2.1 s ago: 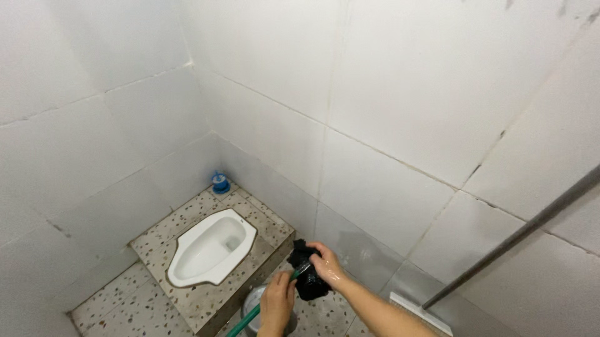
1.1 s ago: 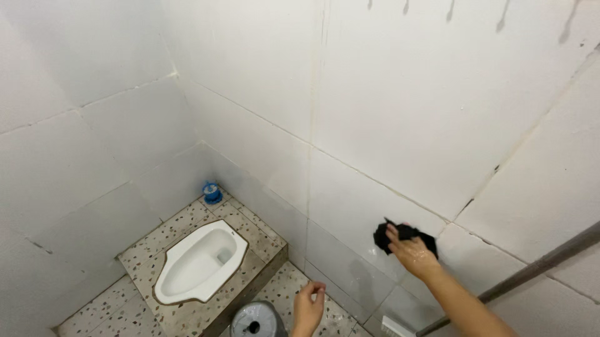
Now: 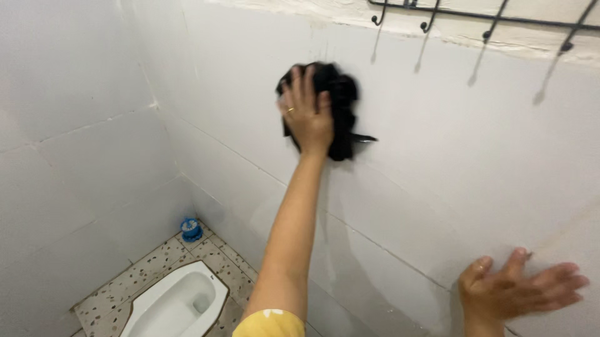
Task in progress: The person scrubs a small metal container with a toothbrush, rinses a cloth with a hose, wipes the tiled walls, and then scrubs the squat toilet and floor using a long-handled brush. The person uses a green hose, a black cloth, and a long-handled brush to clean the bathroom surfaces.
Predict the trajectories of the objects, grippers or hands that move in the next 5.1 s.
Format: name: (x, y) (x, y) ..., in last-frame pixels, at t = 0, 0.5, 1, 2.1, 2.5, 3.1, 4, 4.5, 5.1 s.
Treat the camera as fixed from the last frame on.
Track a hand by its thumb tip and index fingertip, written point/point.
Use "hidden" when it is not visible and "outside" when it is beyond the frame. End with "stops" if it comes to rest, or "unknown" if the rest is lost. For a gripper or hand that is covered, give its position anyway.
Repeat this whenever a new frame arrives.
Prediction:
black cloth: (323, 110) (324, 217) (493, 167) (274, 330) outside outside outside (293, 327) (285, 331)
left hand: (327, 94)/(310, 73) (328, 206)/(299, 208) (556, 201)/(530, 133) outside outside outside/(253, 318) outside outside outside
right hand: (489, 258)/(525, 246) (512, 275)/(547, 264) outside/(513, 336) (288, 313)/(280, 310) (309, 328)/(301, 326) outside (321, 324)/(312, 323) (296, 322)/(303, 320) (288, 324)/(299, 313)

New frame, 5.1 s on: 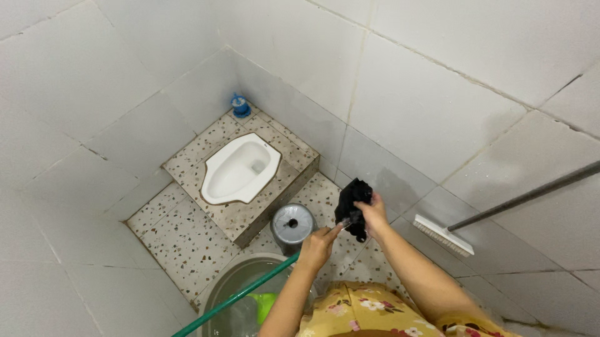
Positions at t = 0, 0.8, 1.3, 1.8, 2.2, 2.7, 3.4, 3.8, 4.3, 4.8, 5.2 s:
black cloth: (353, 208) (552, 63) (475, 140) (335, 191) (311, 217) (351, 231) (350, 227) (352, 229) (345, 217) (317, 205) (309, 205)
green hose: (240, 295) hidden hidden outside (158, 322) (166, 325) (176, 312) (170, 320) (165, 316) (158, 326) (161, 326)
left hand: (333, 237)/(342, 225) (323, 239)/(320, 222) (342, 238)/(342, 226) (194, 318)/(171, 327) (201, 310)/(190, 307) (246, 264)/(259, 246) (286, 229)/(294, 208) (270, 216)/(272, 203) (281, 230)/(287, 216) (289, 239)/(297, 223) (288, 238)/(296, 220)
right hand: (356, 202)/(363, 192) (573, 97)/(599, 53) (454, 144)/(438, 133) (338, 182)/(341, 167) (310, 208)/(316, 194) (353, 224)/(363, 213) (355, 218)/(365, 210) (356, 219)/(366, 212) (354, 206)/(362, 200) (328, 197)/(322, 182) (319, 200)/(312, 187)

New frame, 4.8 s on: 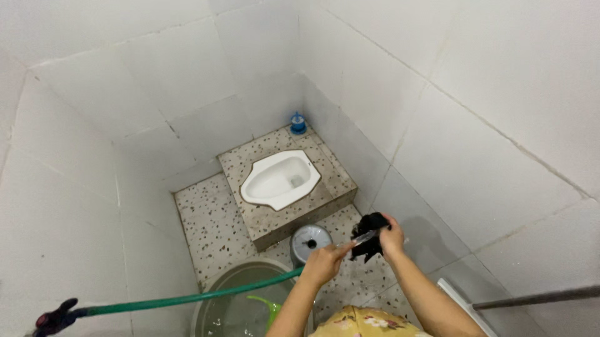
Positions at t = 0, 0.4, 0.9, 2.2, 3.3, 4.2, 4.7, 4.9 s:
black cloth: (369, 235) (363, 232) (360, 236) (364, 252) (575, 73) (477, 177) (343, 257) (359, 251)
green hose: (216, 294) (217, 297) (218, 296) (225, 289) hidden (165, 297) stops
left hand: (342, 257)/(354, 244) (341, 256)/(354, 241) (345, 255)/(358, 241) (335, 266)/(340, 244) (571, 66)/(544, 31) (463, 170)/(463, 165) (333, 250)/(333, 245) (348, 242)/(350, 236)
right hand: (384, 230)/(381, 214) (375, 230)/(371, 215) (372, 233)/(368, 224) (373, 239)/(368, 232) (570, 287)/(581, 270) outside/(569, 332) (527, 320)/(524, 313) (472, 295)/(469, 286)

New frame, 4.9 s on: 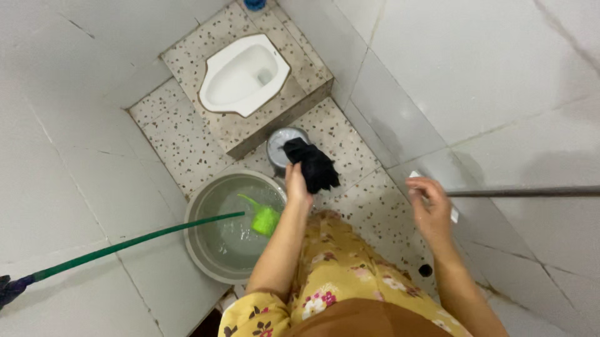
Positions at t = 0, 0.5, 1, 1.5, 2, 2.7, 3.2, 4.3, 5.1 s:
black cloth: (313, 166) (410, 94) outside hidden outside hidden hidden hidden hidden
long-handled brush: (534, 192) (534, 192) (534, 192) (534, 192) outside (371, 214) (387, 198) (289, 84) (284, 18)
left hand: (299, 160)/(300, 154) (391, 75)/(382, 74) unknown
right hand: (412, 190)/(410, 182) (465, 104)/(472, 85) unknown

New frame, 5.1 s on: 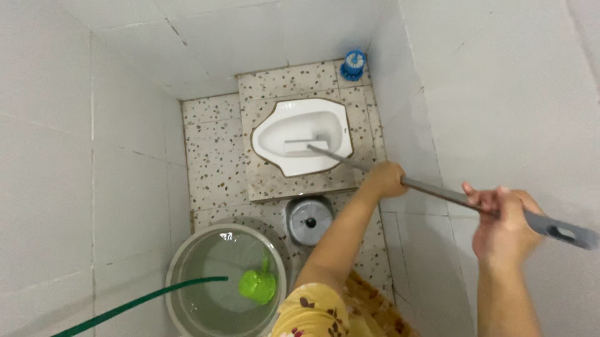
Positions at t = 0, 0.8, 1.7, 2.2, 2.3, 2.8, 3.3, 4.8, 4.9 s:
green hose: (141, 300) (141, 300) (141, 300) (141, 300) (141, 300) (100, 311) (138, 263) (165, 277) (167, 278)
long-handled brush: (412, 183) (418, 141) (365, 192) (354, 226) (328, 251) (317, 325) outside outside outside
left hand: (406, 187)/(399, 182) (410, 146)/(406, 143) (369, 180)/(364, 187) (278, 236)/(269, 228) (224, 262)/(222, 260) (115, 307)/(95, 297) (162, 238)/(168, 232) (201, 260)/(208, 258) (203, 266)/(210, 262)
right hand: (501, 186)/(495, 202) (579, 108)/(549, 135) (446, 245)/(448, 254) (517, 305)/(503, 333) (453, 328)/outside outside outside (283, 234)/(318, 223) (285, 233)/(317, 220)

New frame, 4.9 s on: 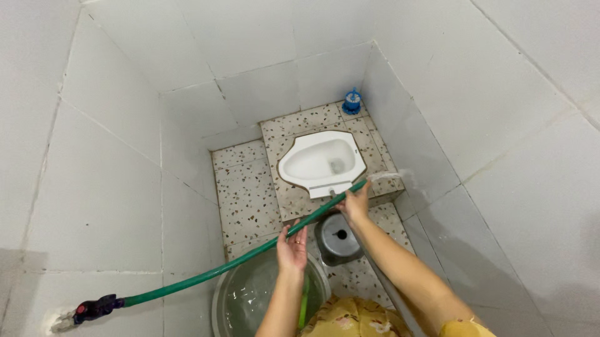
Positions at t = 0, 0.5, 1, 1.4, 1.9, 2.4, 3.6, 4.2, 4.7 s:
green hose: (251, 254) (245, 251) (245, 248) (222, 276) (207, 288) (214, 288) (237, 268) (233, 274) (230, 271)
long-handled brush: (386, 284) (386, 284) (400, 258) (426, 268) (415, 262) (399, 253) (406, 250) (434, 248) (496, 241)
left hand: (284, 229)/(289, 227) (343, 203)/(354, 181) (343, 194)/(358, 180) (322, 206)/(323, 201) (306, 215)/(306, 215) (312, 209)/(313, 209) (319, 203)/(325, 194) (320, 215)/(326, 207) (319, 210)/(326, 204)
right hand: (345, 191)/(367, 181) (348, 194)/(370, 178) (379, 245)/(377, 236) (425, 272)/(423, 257) (422, 286)/(416, 264) (406, 274)/(399, 251) (410, 269)/(405, 250) (441, 245)/(426, 235) (508, 276)/(518, 253)

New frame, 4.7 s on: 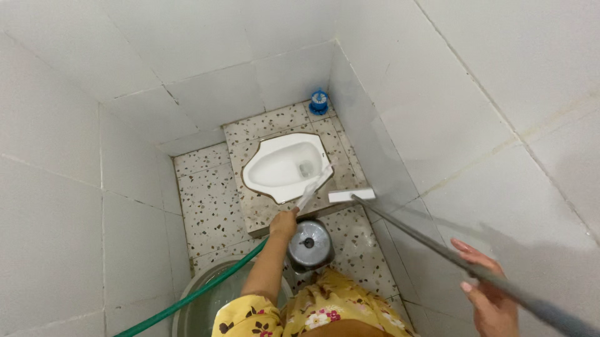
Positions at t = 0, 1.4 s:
long-handled brush: (445, 253) (448, 232)
right hand: (466, 282)/(475, 257) (523, 250)/(518, 267)

